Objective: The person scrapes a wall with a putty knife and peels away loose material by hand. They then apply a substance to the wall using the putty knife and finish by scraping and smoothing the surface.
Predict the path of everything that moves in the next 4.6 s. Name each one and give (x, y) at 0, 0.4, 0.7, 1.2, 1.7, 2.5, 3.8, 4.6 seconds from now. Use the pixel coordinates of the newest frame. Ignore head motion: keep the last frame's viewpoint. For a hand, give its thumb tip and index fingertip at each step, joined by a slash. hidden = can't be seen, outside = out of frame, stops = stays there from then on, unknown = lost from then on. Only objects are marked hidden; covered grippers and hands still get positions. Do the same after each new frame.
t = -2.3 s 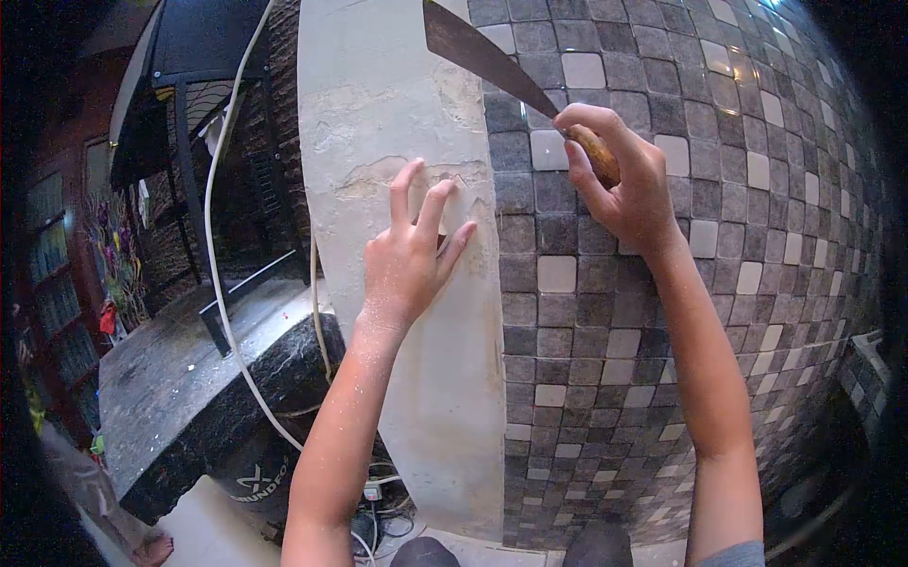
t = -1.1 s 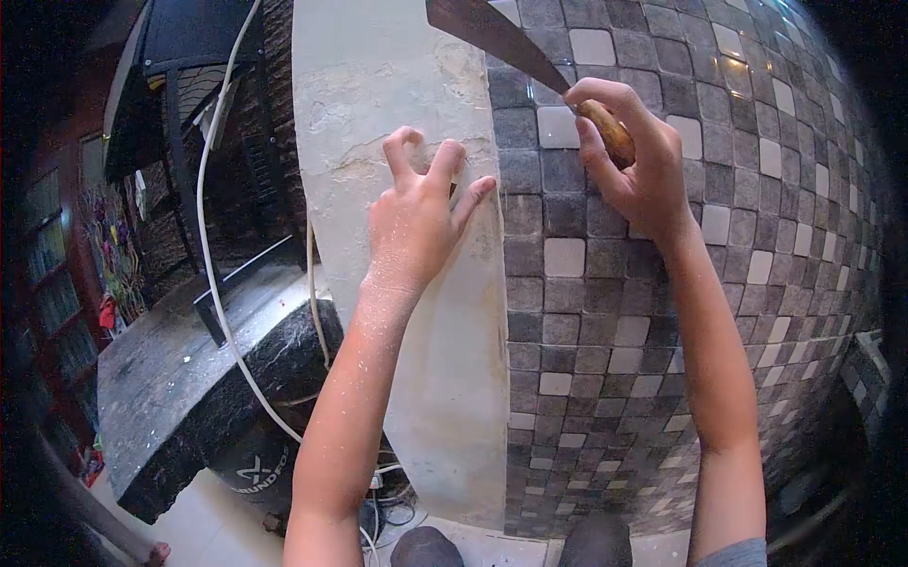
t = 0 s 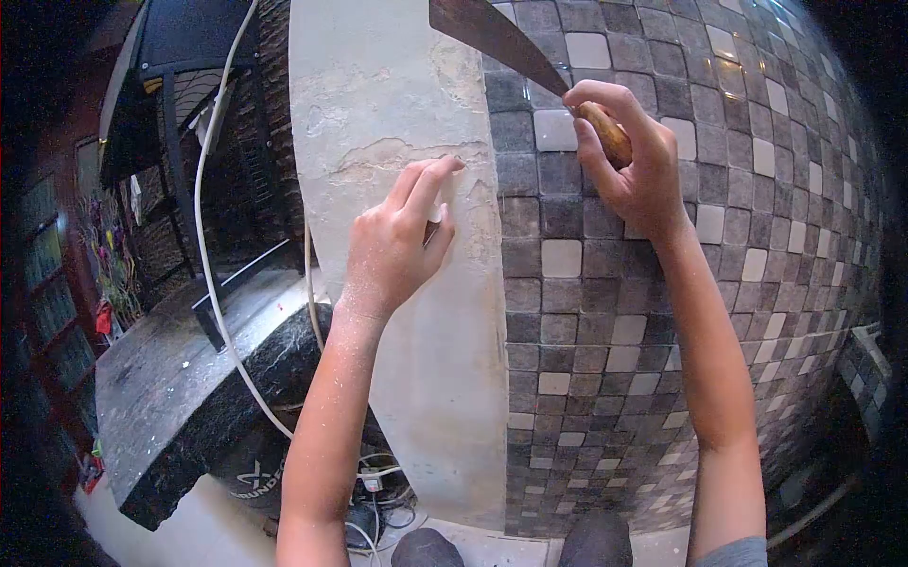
left hand: (443, 210)/(454, 164) (448, 194)/(464, 148) (443, 195)/(462, 147) (441, 184)/(460, 138) (440, 182)/(457, 139) (440, 178)/(454, 140) (424, 197)/(441, 168) (420, 191)/(433, 169)
right hand: (580, 126)/(572, 94) (579, 123)/(573, 92) (581, 122)/(574, 92) (581, 121)/(574, 91) (579, 119)/(573, 89) (579, 122)/(573, 89) (582, 113)/(577, 87) (593, 92)/(582, 83)

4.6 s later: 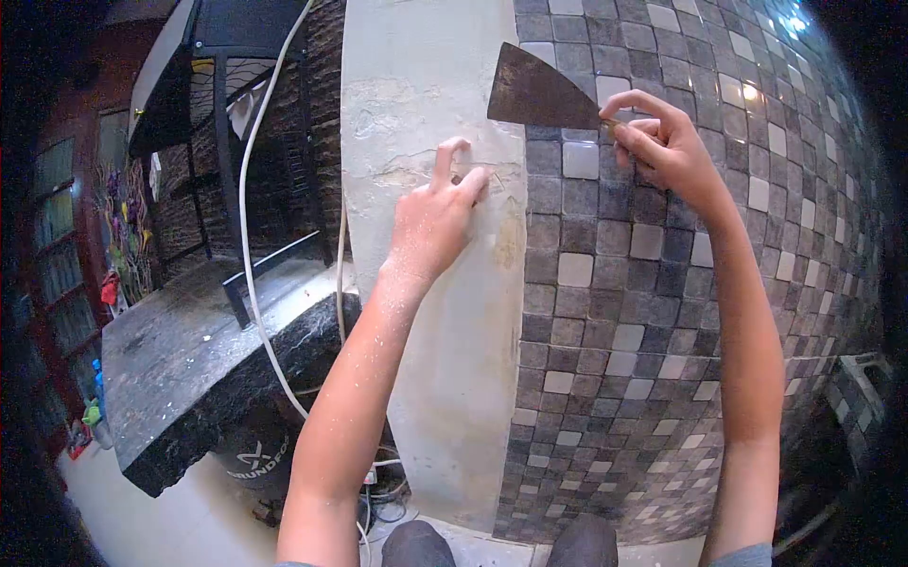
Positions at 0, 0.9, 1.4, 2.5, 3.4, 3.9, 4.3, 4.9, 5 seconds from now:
putty knife with wooden handle: (565, 102) (561, 106) (554, 131) (440, 119) (481, 94) (470, 118) (473, 99) (472, 115) (476, 122)
left hand: (459, 200)/(473, 183) (449, 229)/(476, 193) (454, 215)/(455, 182) (447, 135)/(439, 127) (458, 134)/(445, 118) (460, 150)/(449, 138) (454, 143)/(443, 127) (465, 150)/(453, 128) (465, 156)/(454, 135)
right hand: (616, 134)/(607, 123) (616, 138)/(605, 125) (607, 133)/(600, 120) (429, 49)/(423, 15) outside/(482, 13) (432, 11)/(442, 29) (436, 5)/(445, 22) (435, 6)/(446, 27) (439, 13)/(449, 32)

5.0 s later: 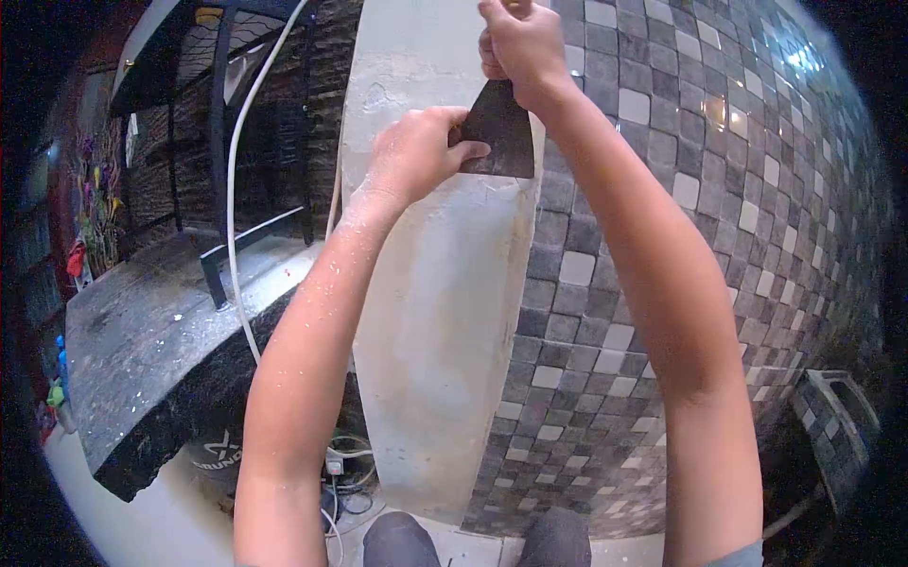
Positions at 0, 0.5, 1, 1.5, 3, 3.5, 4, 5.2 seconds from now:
putty knife with wooden handle: (501, 112) (506, 99) (496, 117) (504, 127) (503, 124) hidden hidden outside
left hand: (484, 145)/(472, 121) (481, 140)/(468, 120) (472, 145)/(446, 123) (388, 160)/(405, 114) (381, 155)/(400, 118) (432, 296)/(449, 267) unknown
right hand: outside/(493, 18) outside/(500, 18) (476, 11)/(479, 33) (501, 17)/(505, 39) (471, 1)/(489, 29) (577, 259)/(569, 257) outside unknown

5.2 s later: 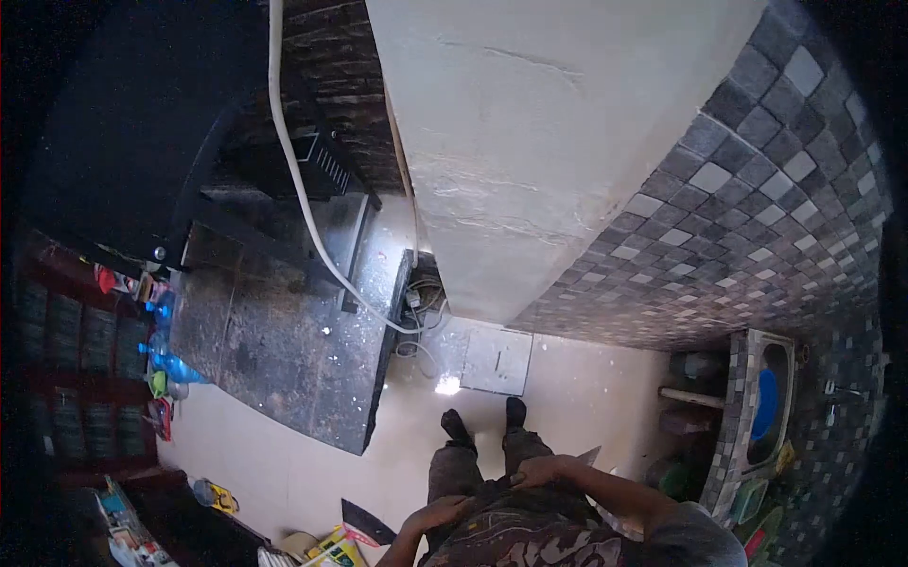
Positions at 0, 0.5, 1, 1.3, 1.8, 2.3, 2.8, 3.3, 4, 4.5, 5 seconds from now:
putty knife with wooden handle: (587, 458) (596, 449) (597, 454) (597, 452) (597, 450) (605, 419) (612, 431) (612, 434) (613, 431) (613, 429) (570, 420)
left hand: (471, 504)/(475, 502) (505, 517)/(509, 515) (512, 515)/(516, 511) (514, 522)/(516, 510) (517, 500)/(521, 491) (517, 490)/(524, 486) (517, 484)/(523, 486) (510, 485)/(510, 484) (529, 509)/(531, 501) (503, 485)/(508, 495) (524, 484)/(526, 472)
right hand: (520, 491)/(525, 486) (540, 493)/(546, 488) (544, 499)/(550, 491) (543, 493)/(550, 486) (544, 493)/(552, 485) (540, 456)/(539, 455) (545, 471)/(555, 470) (545, 482)/(559, 474) (556, 488)/(566, 476) (547, 474)/(560, 464) (560, 402)/(563, 405)

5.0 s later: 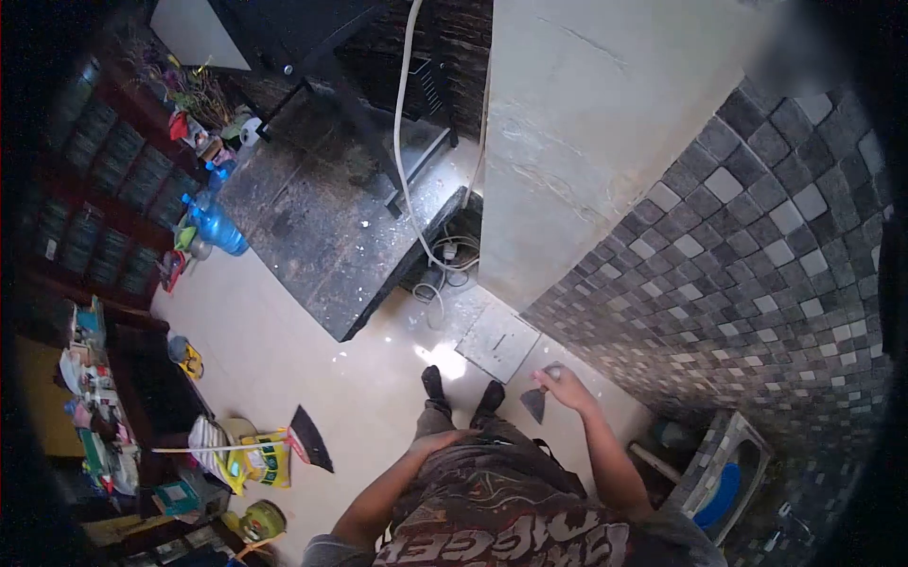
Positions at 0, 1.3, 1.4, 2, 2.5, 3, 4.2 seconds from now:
putty knife with wooden handle: (538, 395) (585, 256) (591, 245) (621, 238) (613, 237) (609, 227) (602, 240)
left hand: (468, 446)/(476, 438) (578, 253)/(559, 237) (596, 249)/(565, 227) (629, 258)/(589, 217) (617, 270)/(583, 212) (603, 258)/(572, 197) (599, 270)/(573, 213)
right hand: (536, 372)/(538, 380) (609, 304)/(599, 262) (622, 293)/(610, 254) (650, 281)/(639, 245) (643, 282)/(633, 245) (635, 274)/(630, 240) (614, 287)/(621, 257)

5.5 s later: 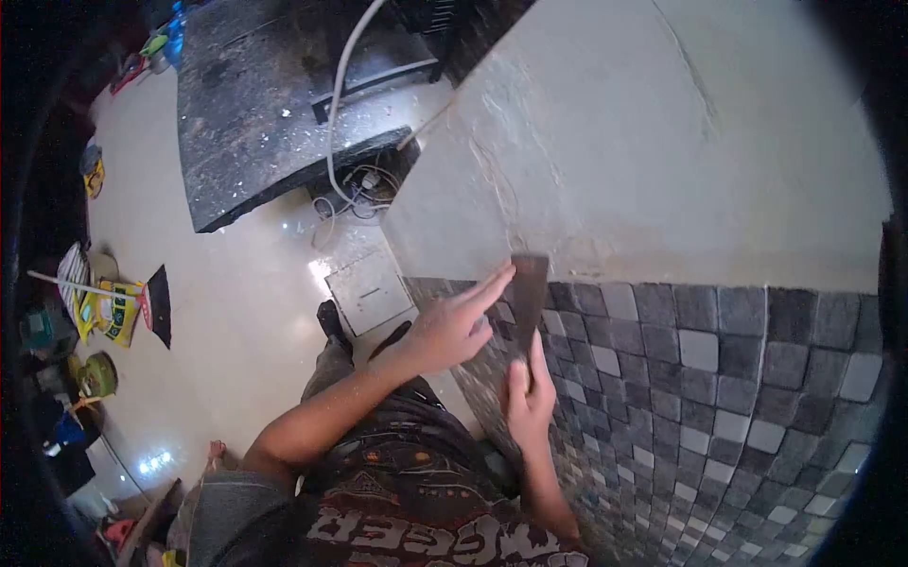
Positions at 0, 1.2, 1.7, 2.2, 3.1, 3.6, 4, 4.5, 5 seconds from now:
putty knife with wooden handle: (528, 315) (503, 338) (502, 329) (500, 324) (497, 320) (506, 303) (527, 283) (524, 289) (521, 281)
left hand: (479, 319)/(504, 257) (486, 351)/(502, 284) (476, 331)/(496, 272) (470, 323)/(495, 271) (470, 320)/(504, 267) (487, 336)/(499, 254) (502, 337)/(517, 255) (499, 326)/(511, 245) (488, 315)/(503, 232)
right hand: (513, 364)/(530, 327) (503, 408)/(491, 378) (500, 375)/(493, 376) (503, 359)/(488, 370) (497, 363)/(484, 367) (502, 386)/(504, 345) (529, 355)/(545, 306) (515, 359)/(533, 341) (510, 340)/(528, 319)

